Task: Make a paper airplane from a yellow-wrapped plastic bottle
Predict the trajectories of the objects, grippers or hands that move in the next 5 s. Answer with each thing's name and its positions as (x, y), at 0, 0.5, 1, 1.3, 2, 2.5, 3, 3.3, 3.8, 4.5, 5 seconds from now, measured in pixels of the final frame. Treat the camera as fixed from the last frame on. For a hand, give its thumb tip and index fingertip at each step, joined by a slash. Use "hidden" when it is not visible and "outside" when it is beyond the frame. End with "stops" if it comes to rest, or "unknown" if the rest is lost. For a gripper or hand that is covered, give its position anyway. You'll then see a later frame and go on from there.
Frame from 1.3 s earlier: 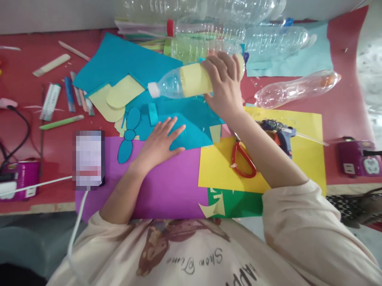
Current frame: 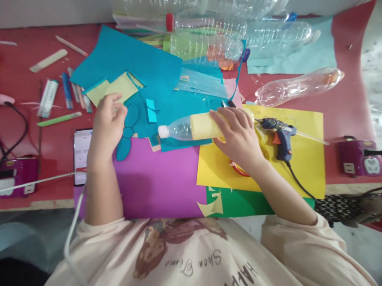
yellow-wrapped plastic bottle: (207, 126) (201, 84) (199, 93) stops
teal paper propeller: (128, 132) (128, 135) (190, 142) (195, 139) (184, 134) (186, 137) (185, 133) stops
blue hot glue gun: (281, 135) (281, 135) (281, 135) (281, 135) (281, 135) (281, 135) (281, 134) (283, 134) (272, 143) (227, 144) (225, 145)
left hand: (130, 109)/(125, 100) (131, 134)/(122, 134) (200, 144)/(187, 132) (192, 142)/(191, 136) (187, 134)/(179, 123) (189, 140)/(188, 123) (187, 138)/(186, 115) (188, 141)/(185, 114) (190, 143)/(186, 115) (193, 147)/(188, 117) (192, 148)/(189, 117)
right hand: (217, 134)/(204, 112) (204, 107)/(196, 82) (192, 133)/(201, 131) (198, 129)/(207, 128) (200, 120)/(195, 103) (203, 135)/(193, 124) (275, 147)/(292, 148) (273, 147)/(286, 146) (260, 158)/(255, 151) (213, 155)/(217, 158) (212, 156)/(218, 160)

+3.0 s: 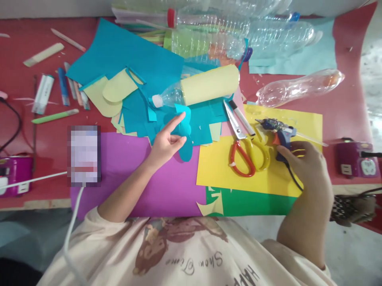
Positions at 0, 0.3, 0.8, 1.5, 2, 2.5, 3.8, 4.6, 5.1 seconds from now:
blue hot glue gun: (281, 134) (283, 135) (273, 144) (228, 145) (226, 145) (226, 145) (226, 145) (227, 144) (242, 142)
left hand: (187, 138)/(186, 114) (188, 140)/(186, 113) (191, 142)/(186, 115) (193, 147)/(189, 116) stops
right hand: (275, 147)/(291, 149) (273, 148)/(285, 146) (261, 158)/(256, 152) (214, 155)/(217, 158) (213, 156)/(218, 160) (211, 156)/(217, 160) (215, 157)/(218, 159) (214, 155)/(215, 157) (230, 153)/(234, 154)

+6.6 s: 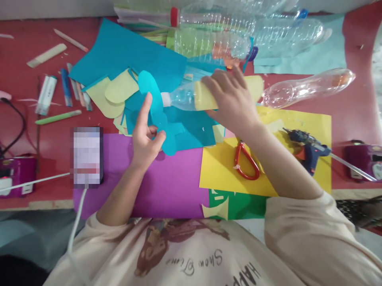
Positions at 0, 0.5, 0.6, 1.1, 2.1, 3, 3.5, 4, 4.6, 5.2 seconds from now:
yellow-wrapped plastic bottle: (214, 94) (239, 139) (237, 140) (237, 141) (233, 140) (226, 148) (225, 150) (225, 146) (225, 150) (225, 152)
teal paper propeller: (157, 113) (178, 128) (180, 130) (182, 131) (182, 129) (187, 119) (185, 123) (188, 118) (185, 123) (184, 127)
left hand: (164, 129)/(150, 94) (184, 144)/(177, 110) (186, 145)/(179, 111) (184, 147)/(182, 112) (167, 129)/(182, 126) (182, 146)/(190, 116) (180, 143)/(189, 117) (178, 150)/(179, 118) (182, 144)/(189, 122) (183, 147)/(188, 119)
right hand: (206, 108)/(199, 84) (236, 148)/(231, 125) (234, 150)/(228, 127) (233, 150)/(227, 129) (227, 149)/(225, 128) (219, 155)/(223, 134) (219, 156)/(223, 135) (219, 153)/(227, 133) (219, 155)/(224, 135) (216, 158)/(220, 137)

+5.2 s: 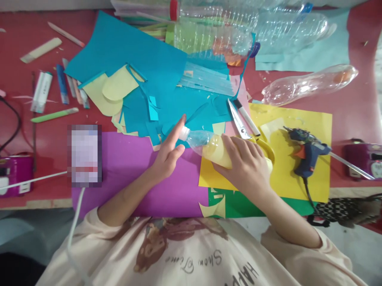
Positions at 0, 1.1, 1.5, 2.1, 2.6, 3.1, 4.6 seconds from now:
yellow-wrapped plastic bottle: (225, 151) (198, 101) (172, 93) stops
teal paper propeller: (183, 126) (199, 154) (135, 129) stops
small rounded teal paper piece: hidden (170, 130) (170, 133) (170, 137) (188, 142) (196, 131) (192, 143)
left hand: (182, 146)/(188, 117) (143, 110)/(150, 103) (169, 124)/(163, 117) (137, 113)/(132, 122) (197, 135)/(178, 142) (187, 130)/(186, 118) (191, 135)/(190, 135)
right hand: (216, 157)/(220, 135) (195, 108)/(182, 112) (213, 132)/(200, 125) (171, 145)/(167, 122) (190, 137)/(195, 140) (198, 131)/(203, 136) (192, 146)/(198, 145)

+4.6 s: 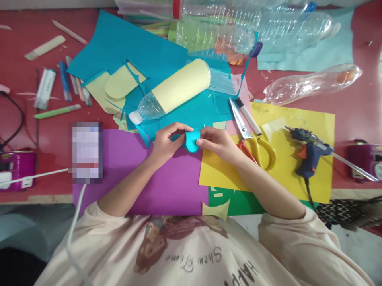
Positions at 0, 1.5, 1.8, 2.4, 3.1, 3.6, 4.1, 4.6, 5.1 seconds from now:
small rounded teal paper piece: (192, 141) (194, 138) (195, 136) (197, 131) (189, 130) (191, 131) (193, 136) (194, 144) (193, 144)
left hand: (192, 133)/(191, 134) (198, 131)/(185, 138) (198, 131)/(186, 138) (192, 129)/(186, 131) (191, 129)/(179, 115) (189, 129)/(186, 124) (195, 133)/(187, 135) (199, 142)/(190, 137) (203, 141)/(176, 145)
right hand: (193, 144)/(199, 144) (190, 138)/(205, 140) (193, 136)/(205, 140) (200, 127)/(207, 136) (194, 144)/(193, 126) (194, 140)/(192, 133) (200, 134)/(195, 133) (199, 134)/(208, 139) (198, 134)/(209, 142)

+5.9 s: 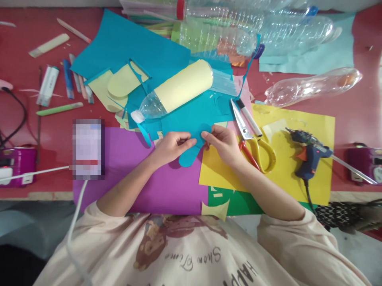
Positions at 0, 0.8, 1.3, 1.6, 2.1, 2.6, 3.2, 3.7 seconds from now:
small rounded teal paper piece: (195, 145) (197, 137) (195, 139) (195, 138) (196, 136) (200, 137) (194, 135) (193, 137)
left hand: (202, 139)/(179, 147) (197, 134)/(180, 146) (196, 133)/(184, 149) (198, 131)/(186, 149) (199, 132)/(183, 145) (202, 136)/(188, 149) (196, 137)/(185, 142) (188, 133)/(183, 140)
right hand: (201, 132)/(211, 141) (196, 135)/(207, 141) (193, 139)/(204, 145) (196, 138)/(205, 144) stops

